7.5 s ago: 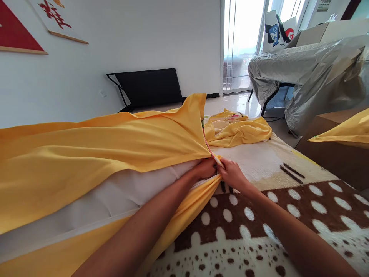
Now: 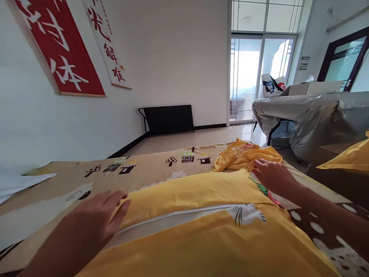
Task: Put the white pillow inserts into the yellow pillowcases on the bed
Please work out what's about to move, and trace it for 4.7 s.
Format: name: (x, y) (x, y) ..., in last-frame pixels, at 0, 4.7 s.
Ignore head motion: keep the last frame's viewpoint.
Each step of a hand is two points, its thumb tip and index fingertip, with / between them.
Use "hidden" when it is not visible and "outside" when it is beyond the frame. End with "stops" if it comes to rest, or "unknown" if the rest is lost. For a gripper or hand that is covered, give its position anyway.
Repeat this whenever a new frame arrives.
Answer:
yellow pillowcase: (196, 235) (214, 217)
right hand: (254, 171)/(255, 174) (237, 170)/(232, 169)

